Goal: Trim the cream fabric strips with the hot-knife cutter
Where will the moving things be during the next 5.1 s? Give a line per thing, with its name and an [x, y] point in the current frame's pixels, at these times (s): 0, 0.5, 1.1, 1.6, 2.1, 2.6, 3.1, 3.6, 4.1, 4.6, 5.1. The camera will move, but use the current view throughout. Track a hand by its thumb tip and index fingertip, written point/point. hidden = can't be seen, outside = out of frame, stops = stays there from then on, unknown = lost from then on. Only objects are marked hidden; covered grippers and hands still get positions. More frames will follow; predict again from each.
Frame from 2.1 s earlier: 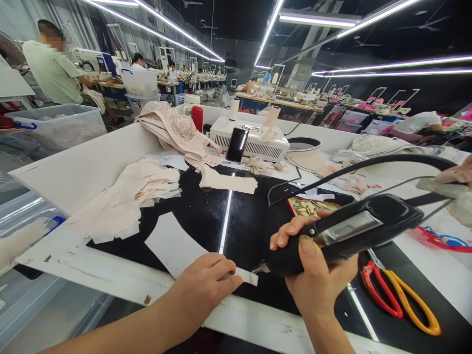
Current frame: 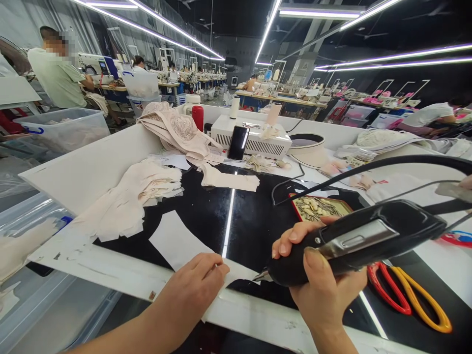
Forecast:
black hot-knife cutter: [350, 241] [359, 234] [368, 249] [372, 257] [373, 258] [345, 228] [330, 219] [314, 213] [315, 218] [310, 213] [299, 207]
curved cream fabric piece: [190, 251] [204, 239] [205, 239] [206, 242] stops
left hand: [213, 276]/[228, 273] [218, 256]/[242, 249] [221, 258]/[238, 262] [220, 263]/[237, 264] [245, 311]/[252, 273] [251, 317]/[253, 272] [252, 315]/[253, 274] [251, 312]/[252, 274] [242, 294]/[242, 265] [240, 305]/[241, 268] [241, 305]/[240, 270]
right hand: [301, 241]/[322, 220] [306, 231]/[330, 217] [308, 241]/[334, 226] [307, 248]/[335, 231] [310, 252]/[337, 233] [297, 226]/[320, 211] [288, 220]/[311, 206] [279, 211]/[300, 199] [273, 218]/[296, 204] [270, 214]/[294, 201] [264, 208]/[287, 196]

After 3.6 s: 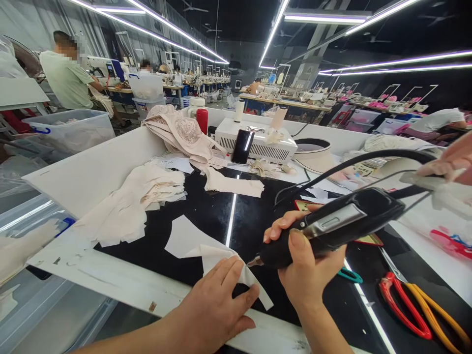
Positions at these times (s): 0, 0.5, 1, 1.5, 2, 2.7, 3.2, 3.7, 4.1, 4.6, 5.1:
black hot-knife cutter: [328, 227] [330, 234] [325, 228] [312, 220] [309, 210] [387, 259] [366, 259] [374, 259] [374, 263] [354, 240] [351, 231]
curved cream fabric piece: [210, 252] [210, 252] [210, 252] [211, 252] [224, 264] [233, 262] [230, 258] [232, 253] [235, 256] stops
left hand: [255, 327]/[258, 286] [246, 308]/[247, 276] [244, 319]/[245, 279] [245, 319]/[244, 281] [211, 266]/[222, 271] [215, 271]/[218, 284] [251, 294]/[252, 299] [249, 292]/[254, 285] [245, 294]/[255, 285] stops
right hand: [289, 224]/[312, 211] [284, 230]/[308, 216] [281, 227]/[306, 213] [273, 220]/[297, 207] [268, 213]/[292, 202] [326, 254]/[345, 232] [308, 254]/[328, 235] [312, 255]/[330, 233] [314, 255]/[332, 233] [304, 235]/[323, 220] [298, 225]/[320, 214]

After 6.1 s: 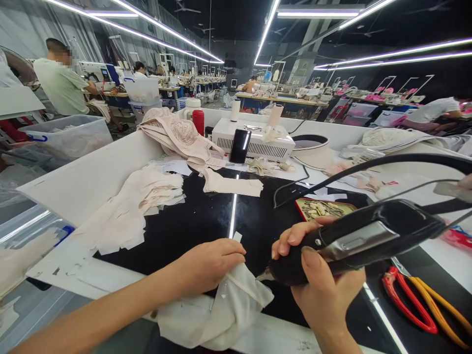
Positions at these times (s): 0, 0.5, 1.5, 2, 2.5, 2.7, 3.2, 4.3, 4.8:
black hot-knife cutter: [351, 242] [356, 244] [353, 244] [336, 236] [319, 226] [320, 221] [307, 212] [312, 209] [378, 249]
left hand: [229, 262]/[245, 265] [217, 256]/[238, 259] [238, 308]/[251, 277] [238, 308]/[250, 277] [242, 311]/[252, 279] [243, 310]/[252, 278] [244, 311]/[252, 278] [235, 300]/[247, 273] [252, 283]/[263, 282]
right hand: [300, 241]/[316, 222] [298, 243]/[318, 224] [297, 241]/[317, 224] [288, 234]/[309, 219] [276, 224]/[297, 212] [275, 218]/[295, 208] [268, 211]/[288, 201] [273, 207]/[292, 197] [320, 243]/[342, 227]

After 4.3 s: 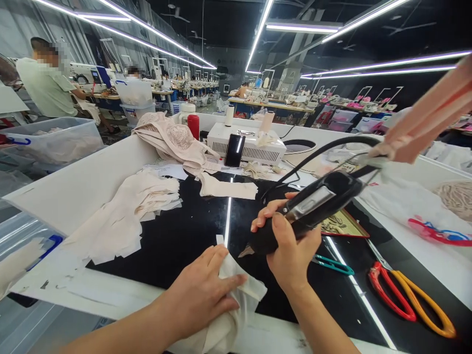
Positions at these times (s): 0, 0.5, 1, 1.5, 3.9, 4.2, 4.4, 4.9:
black hot-knife cutter: [306, 211] [366, 247] [364, 231] [363, 213] stops
curved cream fabric piece: [236, 300] [231, 309] [237, 272] [219, 239] hidden hidden hidden hidden
curved cream fabric piece: hidden hidden hidden hidden [130, 214] [129, 215] [123, 214] [173, 265]
left hand: [234, 304]/[246, 276] [251, 286]/[261, 284] [246, 272]/[243, 273] [220, 217]/[219, 216] [143, 194]/[136, 196] [142, 193]/[132, 201] [126, 188]/[119, 198] [190, 231]/[185, 241]
right hand: [270, 211]/[288, 200] [315, 243]/[334, 227] unknown

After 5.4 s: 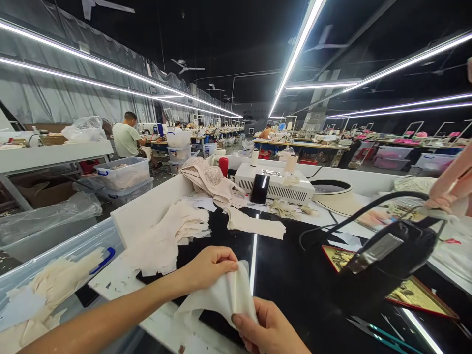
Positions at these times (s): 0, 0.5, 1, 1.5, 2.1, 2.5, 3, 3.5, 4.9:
black hot-knife cutter: [383, 264] [383, 264] [383, 264] [352, 245] [303, 233] [301, 231] [304, 234] [302, 234] [341, 252]
curved cream fabric piece: [225, 298] [246, 314] [270, 334] [278, 342] outside outside outside outside [254, 308]
left hand: [237, 266]/[234, 273] [259, 276]/[262, 281] [265, 314]/[273, 323] [286, 334]/[285, 321] [289, 339]/[285, 319] [288, 337]/[284, 321] [288, 336]/[284, 320] [288, 338]/[283, 318] [257, 292]/[260, 287]
right hand: [228, 313]/[243, 331] [283, 334]/[283, 339] [353, 307]/[362, 293] [327, 245]/[348, 226] [300, 241]/[313, 227] [299, 243]/[312, 227] [298, 241]/[311, 229] [298, 241]/[311, 231] [331, 261]/[339, 247]

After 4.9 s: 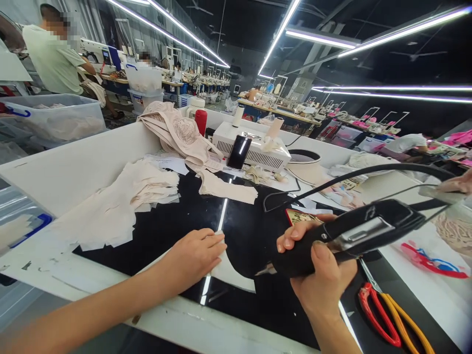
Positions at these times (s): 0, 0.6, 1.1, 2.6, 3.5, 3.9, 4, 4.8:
black hot-knife cutter: [347, 237] [330, 244] [326, 243] [329, 244] [334, 251] [338, 258] [341, 258] [342, 263]
curved cream fabric piece: [218, 267] [188, 258] [188, 257] [189, 255] [189, 257] [189, 256] [189, 256] [185, 254]
left hand: [222, 255]/[226, 249] [245, 281]/[246, 290] [248, 278]/[241, 291] [248, 279]/[236, 292] [249, 282]/[237, 295] [249, 283]/[236, 295] [248, 283]/[236, 295] [238, 279]/[234, 283]
right hand: [311, 235]/[318, 219] [302, 247]/[313, 229] [296, 245]/[317, 229] [298, 246]/[319, 230] [305, 249]/[322, 235] [316, 264]/[322, 242] [321, 265]/[326, 240] [312, 267]/[324, 243]

